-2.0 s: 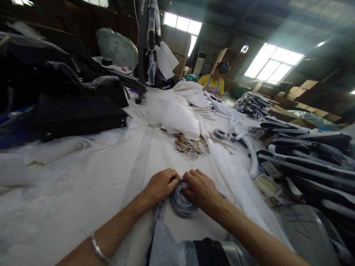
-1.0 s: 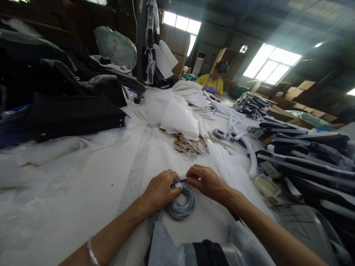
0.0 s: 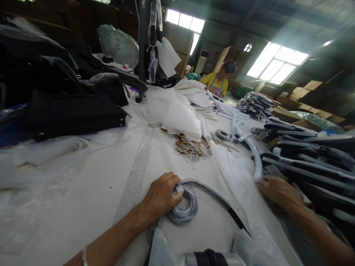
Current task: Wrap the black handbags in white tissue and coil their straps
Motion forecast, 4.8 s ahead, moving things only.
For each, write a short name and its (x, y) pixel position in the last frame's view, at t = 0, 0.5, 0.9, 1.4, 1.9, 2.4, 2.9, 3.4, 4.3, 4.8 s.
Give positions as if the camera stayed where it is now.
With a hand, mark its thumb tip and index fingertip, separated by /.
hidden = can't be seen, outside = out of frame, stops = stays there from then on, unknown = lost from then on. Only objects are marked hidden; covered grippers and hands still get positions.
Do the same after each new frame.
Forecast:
white and tan paper strip: hidden hidden hidden hidden hidden hidden hidden hidden (184, 169) (186, 156)
bunch of paper strips: hidden hidden hidden hidden hidden (213, 138) (214, 137) (206, 142) (158, 174) (153, 176)
left hand: (178, 191)/(180, 188) (178, 191)/(180, 187) (178, 191)/(180, 188) (178, 192)/(180, 188) (178, 193)/(179, 189) (178, 192)/(180, 189) (177, 193)/(181, 190) (178, 192)/(180, 189) (174, 175)/(174, 178) (178, 188)/(181, 180)
right hand: (259, 179)/(261, 182) (259, 185)/(262, 190) (262, 182)/(263, 186) (228, 165)/(233, 173) (209, 163)/(207, 160) (213, 148)/(214, 148) (211, 142)/(214, 142) unknown

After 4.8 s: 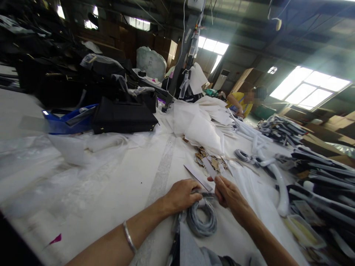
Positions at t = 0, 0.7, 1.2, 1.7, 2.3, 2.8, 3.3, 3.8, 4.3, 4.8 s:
coiled wrapped handbag strap: (202, 217) (202, 217) (200, 210) (199, 210) (199, 211) (198, 214) stops
white and tan paper strip: (210, 168) (224, 178) (235, 183) (225, 197) (221, 244) (205, 221) (203, 228) stops
bunch of paper strips: (195, 176) (195, 176) (195, 176) (195, 176) (195, 176) (195, 176) (195, 176) (195, 176) (195, 171) (203, 178)
left hand: (200, 197)/(203, 191) (202, 207)/(203, 196) (197, 198)/(199, 193) (193, 199)/(197, 194) (195, 198)/(199, 194) (198, 200)/(200, 198) (196, 202)/(198, 198) (200, 201)/(198, 196) (201, 194)/(200, 191) (198, 178)/(196, 185)
right hand: (215, 175)/(208, 181) (227, 188)/(224, 189) (235, 183)/(231, 183) (224, 194)/(223, 194) (212, 226)/(210, 233) (211, 214)/(200, 213) (207, 199)/(201, 199) (203, 186)/(200, 188) (198, 183)/(201, 181) (201, 175)/(202, 172)

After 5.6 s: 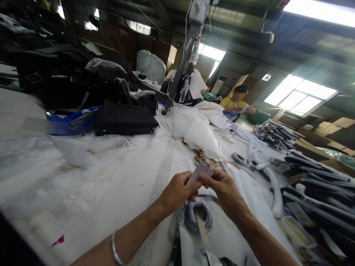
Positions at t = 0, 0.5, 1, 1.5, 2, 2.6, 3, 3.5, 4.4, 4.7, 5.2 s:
bunch of paper strips: (200, 174) (200, 175) (191, 173) (195, 176) (198, 178) (205, 173) (203, 172) (196, 174) (196, 172) (197, 172) (201, 173)
white and tan paper strip: hidden hidden (205, 173) (211, 177) (205, 185) (201, 193) (201, 194) (214, 200) (190, 166) stops
left hand: (203, 181)/(203, 185) (205, 183)/(206, 183) (202, 182)/(201, 185) (204, 187)/(203, 192) (197, 174)/(195, 186) (203, 182)/(196, 189) (200, 177)/(195, 188) (196, 176)/(196, 184) (200, 180)/(198, 188) (199, 178)/(196, 187) (202, 183)/(198, 188)
right hand: (200, 174)/(205, 183) (200, 175)/(204, 183) (200, 173)/(201, 178) (198, 176)/(200, 184) (202, 176)/(199, 177) (202, 176)/(198, 173) (203, 175)/(198, 173) (208, 173)/(208, 171) (201, 174)/(194, 174) (199, 177)/(194, 177) (205, 175)/(202, 177)

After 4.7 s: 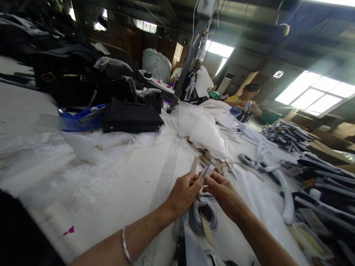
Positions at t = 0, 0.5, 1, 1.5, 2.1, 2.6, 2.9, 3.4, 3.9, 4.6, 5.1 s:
bunch of paper strips: (206, 172) (206, 175) (205, 175) (204, 177) (204, 177) (204, 175) (205, 176) (206, 178) (207, 177) (206, 179) (207, 182)
white and tan paper strip: hidden hidden hidden hidden hidden hidden hidden hidden hidden (209, 191) (205, 198)
left hand: (205, 178)/(202, 187) (208, 183)/(203, 188) (206, 184)/(203, 188) (203, 178)/(200, 183) (207, 182)/(205, 186) (204, 176)/(204, 187) (204, 178)/(202, 185) (209, 187)/(207, 187) (207, 184)/(205, 190) (206, 188)/(204, 191) (208, 192)/(204, 193)
right hand: (205, 177)/(200, 177) (211, 175)/(207, 178) (208, 179)/(204, 184) (218, 171)/(217, 177) (206, 178)/(201, 178) (206, 177)/(202, 181) (211, 175)/(206, 175) (209, 180)/(204, 180) (208, 180)/(204, 183) (216, 176)/(213, 177) (205, 184)/(202, 186)

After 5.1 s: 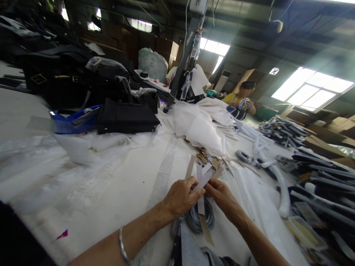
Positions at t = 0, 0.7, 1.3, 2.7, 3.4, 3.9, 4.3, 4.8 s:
bunch of paper strips: (203, 180) (202, 179) (203, 180) (202, 173) (188, 188) (194, 185) (201, 175) (202, 173)
white and tan paper strip: (201, 196) (208, 192) (213, 193) hidden (203, 173) stops
white and tan paper strip: hidden hidden hidden hidden (218, 179) (218, 187) (218, 196) (218, 196)
left hand: (204, 190)/(200, 191) (206, 188)/(203, 189) (204, 180)/(206, 187) (202, 179)/(202, 184) (192, 169)/(193, 175) (197, 171)/(201, 180) (203, 178)/(204, 182) (203, 178)/(207, 185)
right hand: (200, 182)/(198, 184) (207, 188)/(203, 178) (205, 178)/(203, 174) (202, 172)/(201, 175) (223, 169)/(220, 163) (202, 175)/(200, 178) (218, 167)/(216, 163) (201, 174)/(200, 175)

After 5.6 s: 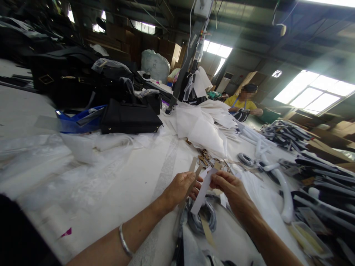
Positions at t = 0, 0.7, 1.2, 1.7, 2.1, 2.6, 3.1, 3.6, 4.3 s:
coiled wrapped handbag strap: (202, 217) (202, 217) (202, 217) (206, 219) (206, 218) (206, 212) (203, 212) (213, 217) (217, 222)
bunch of paper strips: (192, 185) (202, 181) (227, 186) (247, 208) (245, 205) (245, 205) (245, 205) hidden hidden
white and tan paper strip: (203, 191) (213, 184) (219, 181) stops
left hand: (198, 171)/(203, 182) (202, 176)/(210, 190) (203, 190)/(199, 187) (199, 204)/(199, 196) (199, 204)/(200, 197) (197, 200)/(200, 193) (197, 208)/(201, 194) (201, 202)/(207, 197) (204, 205)/(214, 204)
right hand: (212, 174)/(210, 178) (209, 178)/(208, 178) (236, 184)/(235, 184) (252, 207)/(250, 204) (222, 224)/(215, 207) (208, 216)/(207, 223) (207, 204)/(206, 205) (217, 181)/(218, 187) (213, 209)/(209, 214)

